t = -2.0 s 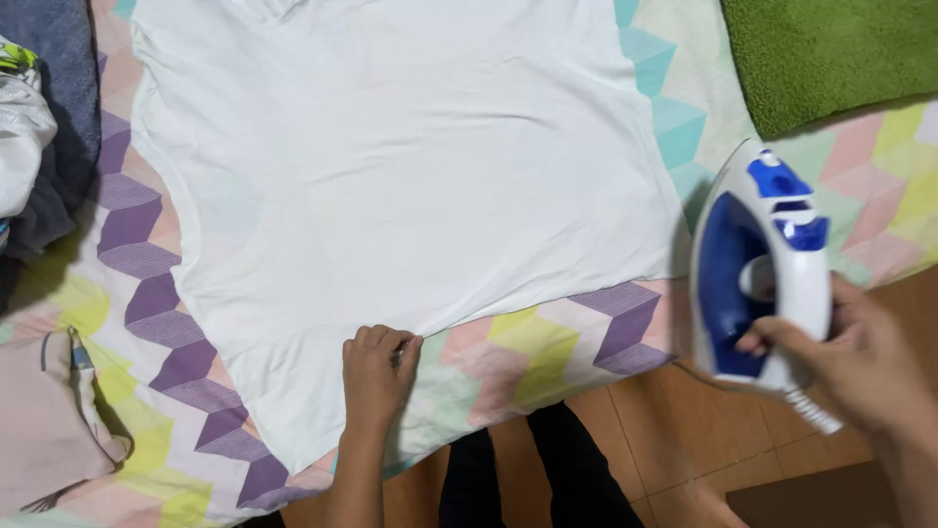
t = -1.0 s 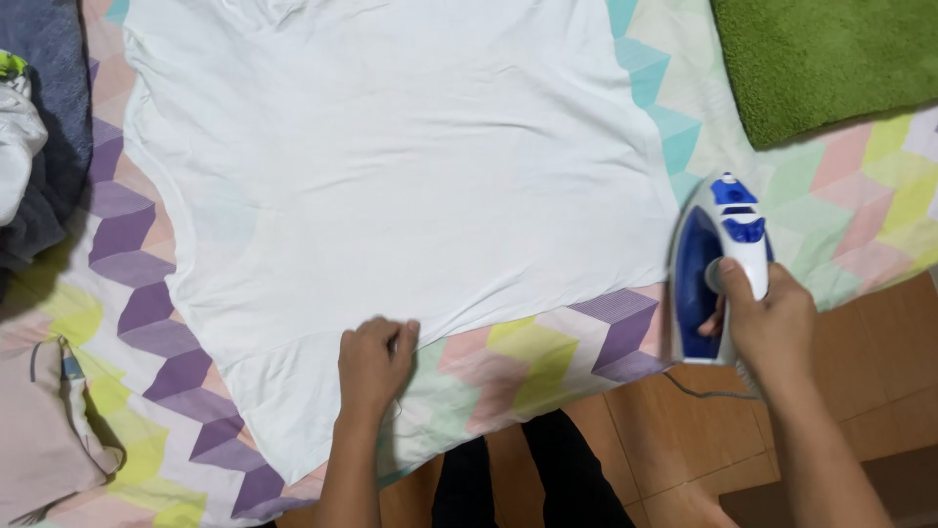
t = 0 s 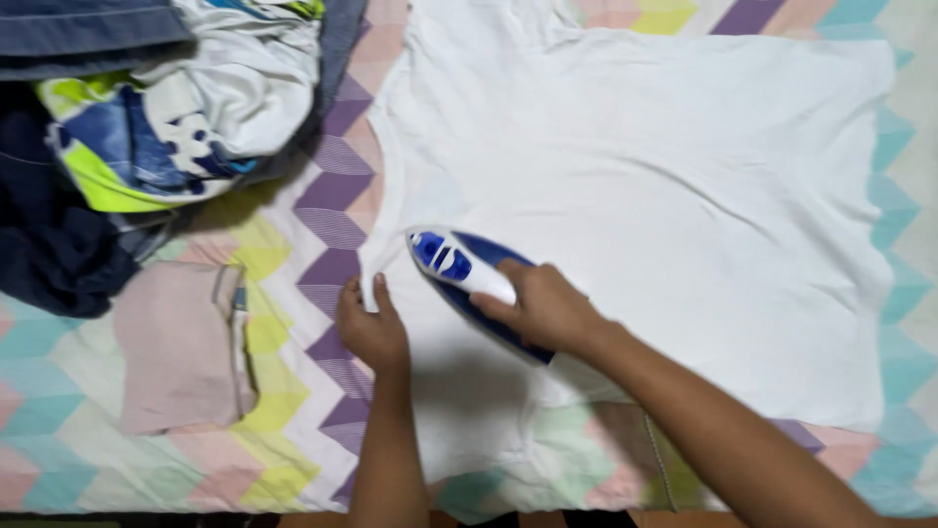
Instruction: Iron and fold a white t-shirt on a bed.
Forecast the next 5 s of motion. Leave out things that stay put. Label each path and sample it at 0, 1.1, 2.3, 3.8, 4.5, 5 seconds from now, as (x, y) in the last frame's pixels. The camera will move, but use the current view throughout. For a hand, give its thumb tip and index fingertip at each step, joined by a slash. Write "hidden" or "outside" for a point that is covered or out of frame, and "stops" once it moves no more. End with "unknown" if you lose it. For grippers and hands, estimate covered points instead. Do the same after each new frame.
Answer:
blue and white iron: (484, 290) (465, 246) (825, 178) outside (791, 220) (791, 220)
white t-shirt: (623, 220) (611, 210) (601, 208) (601, 208) (601, 208) (594, 199)
left hand: (378, 277)/(356, 281) (354, 271)/(349, 278) (539, 194)/(518, 154) (653, 167)/(617, 122) (657, 157)/(641, 125) (649, 162)/(640, 128)
right hand: (477, 296)/(497, 277) (468, 250)/(491, 228) (810, 162)/(808, 178) (934, 125)/(930, 146) (835, 98)/(855, 103) (880, 43)/(870, 66)

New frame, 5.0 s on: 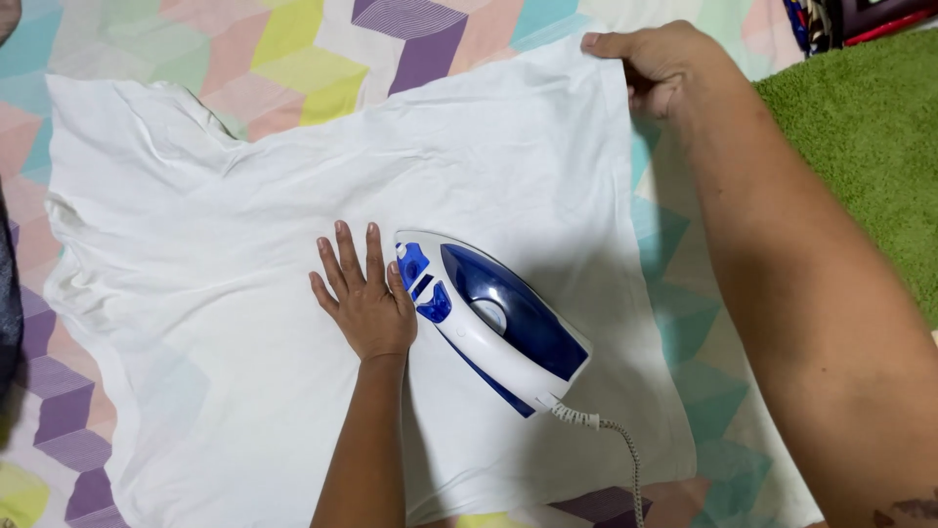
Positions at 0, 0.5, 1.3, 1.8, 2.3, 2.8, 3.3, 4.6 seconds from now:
blue and white iron: (492, 320) (492, 320) (492, 320) (523, 278) (509, 318) (130, 360) (123, 367) (178, 292)
white t-shirt: (366, 308) (368, 318) (362, 314) (362, 314) (362, 314) (354, 346) (340, 360) (327, 350)
left hand: (391, 260)/(374, 223) (391, 269)/(375, 231) (387, 272)/(368, 231) (396, 275)/(366, 230) (164, 294)/(118, 271) (32, 303)/(15, 299) (67, 343)/(19, 296) (71, 345)/(9, 305)
right hand: (592, 32)/(606, 52) (613, 21)/(627, 8) (640, 223)/(649, 199) (526, 291)/(507, 223) (495, 326)/(493, 252) (109, 372)/(62, 332) (118, 376)/(48, 345) (168, 302)/(108, 260)

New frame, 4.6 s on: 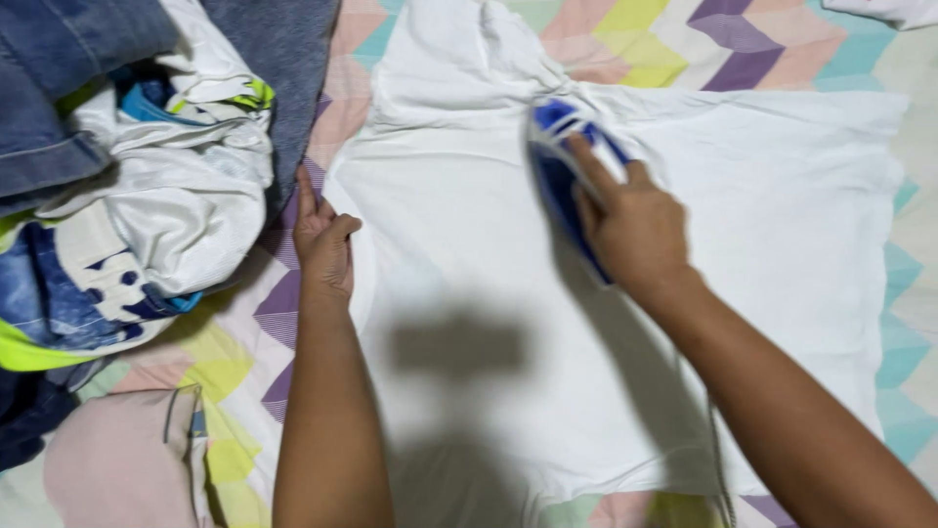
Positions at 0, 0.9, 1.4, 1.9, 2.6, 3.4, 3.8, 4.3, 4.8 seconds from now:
blue and white iron: (583, 188) (446, 134) (424, 121) (694, 173) (814, 150) (875, 117) (925, 141) outside outside
white t-shirt: (608, 293) (605, 288) (623, 295) (612, 287) (621, 273) (622, 258) (637, 274) stops
left hand: (360, 223)/(306, 168) (358, 197)/(287, 163) (363, 204)/(294, 169) (361, 204)/(290, 171) (580, 99)/(583, 74) (646, 128)/(642, 109) (654, 122)/(652, 68) (646, 127)/(642, 71) (635, 129)/(625, 77)
right hand: (579, 193)/(571, 135) (446, 127)/(408, 82) (422, 116)/(380, 77) (717, 173)/(714, 112) (794, 152)/(811, 85) (786, 153)/(838, 71) (865, 150)/(903, 90) (926, 144)/outside outside

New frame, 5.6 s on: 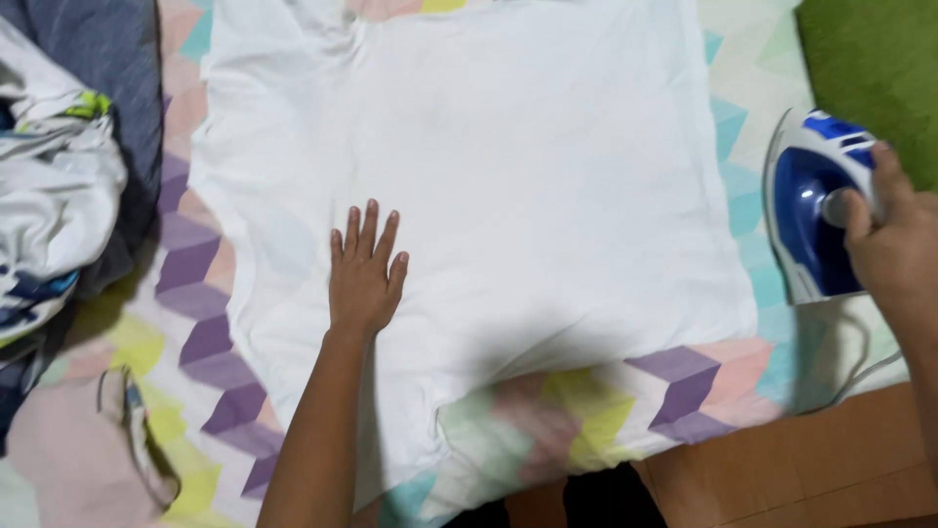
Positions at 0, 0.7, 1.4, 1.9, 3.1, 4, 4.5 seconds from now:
blue and white iron: (828, 205) (862, 225) stops
white t-shirt: (476, 198) (476, 198) (473, 206) (470, 160) (457, 244) (513, 242) (541, 246)
left hand: (402, 257)/(391, 216) (328, 520)/(371, 435) (246, 389)/(251, 403) (239, 354)/(223, 319) (232, 420)/(197, 401) (694, 234)/(664, 215) (672, 222)/(659, 218)
right hand: (843, 199)/(880, 155) (722, 352)/(684, 302) (761, 259)/(742, 247) (728, 200)/(729, 188) (732, 283)/(745, 273) (697, 352)/(709, 344) (714, 353)/(726, 356)

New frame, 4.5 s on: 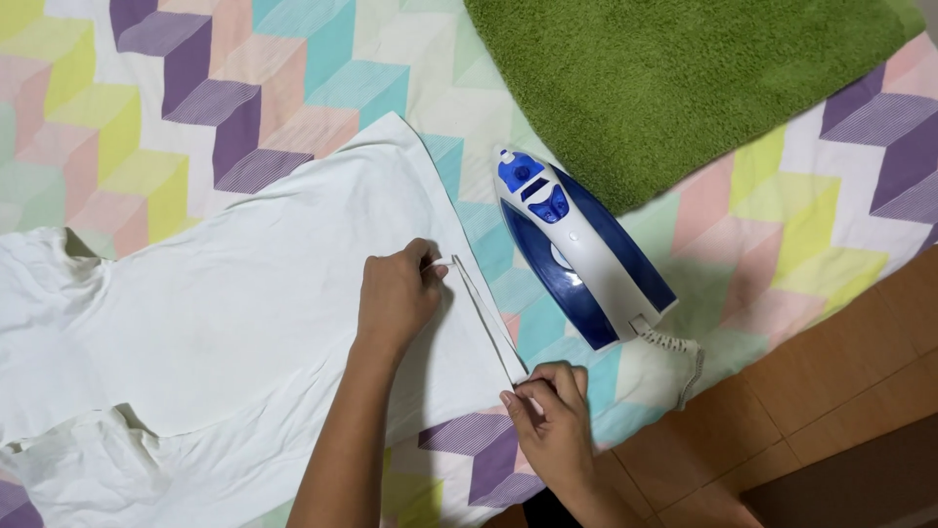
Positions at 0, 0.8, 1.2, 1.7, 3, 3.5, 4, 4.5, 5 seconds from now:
blue and white iron: (583, 249) (583, 249) (583, 249) (568, 246) (394, 437) (200, 490) (255, 440) (401, 377) (432, 372)
white t-shirt: (249, 352) (233, 363) (230, 362) (201, 372) stops
left hand: (441, 266)/(433, 262) (279, 384)/(273, 387) (235, 413)/(233, 408) (344, 384)/(328, 365) (205, 447)/(199, 414) (178, 432)/(175, 422) (236, 449)/(204, 418) (250, 446)/(218, 413) (318, 392)/(300, 352)
right hand: (500, 394)/(514, 394) (506, 392)/(531, 397) (512, 388)/(539, 393) (538, 270)/(554, 276) (386, 507)/(397, 398) outside/(159, 464) (199, 478)/(231, 408) (354, 401)/(389, 344) (387, 398)/(422, 337)

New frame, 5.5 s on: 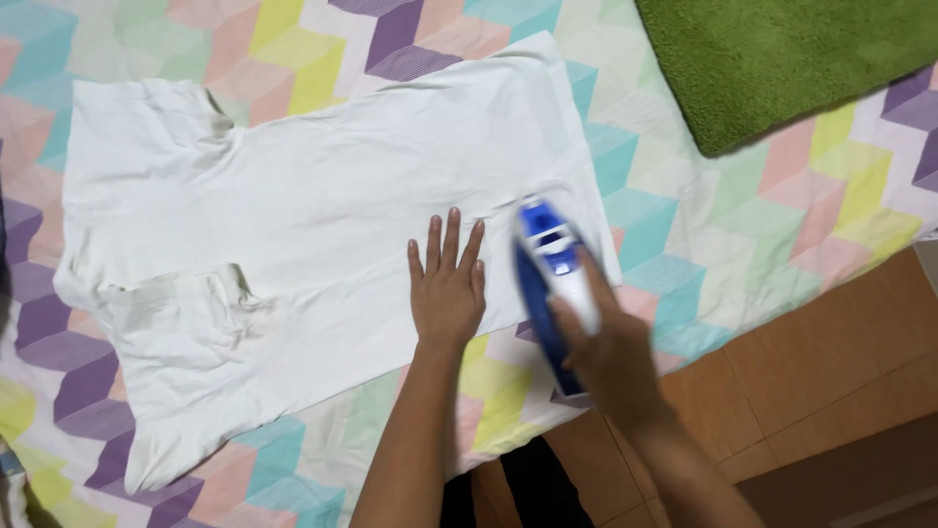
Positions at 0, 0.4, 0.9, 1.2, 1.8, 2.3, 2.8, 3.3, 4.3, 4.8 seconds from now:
blue and white iron: (560, 290) (680, 236) (680, 240) (678, 244) (641, 311) (291, 389) (232, 365) (242, 343) (213, 429) (178, 452)
white t-shirt: (337, 246) (337, 246) (353, 241) (353, 248) (353, 248) (332, 259) (277, 268) (291, 266) (247, 308) (220, 321)
left hand: (478, 262)/(481, 221) (485, 259)/(487, 220) (584, 215)/(586, 204) (580, 212)/(584, 197) (289, 332)/(252, 296) (265, 278)/(257, 238) (205, 314)/(200, 293) (161, 295)/(158, 265) (187, 447)/(187, 428) (185, 459)/(159, 439)
right hand: (564, 300)/(593, 247) (676, 232)/(708, 193) (684, 241)/(710, 201) (675, 245)/(707, 206) (656, 320)/(683, 264) (287, 409)/(298, 348) (230, 376)/(238, 320) (231, 339)/(257, 285) (201, 432)/(233, 373) (167, 459)/(197, 397)

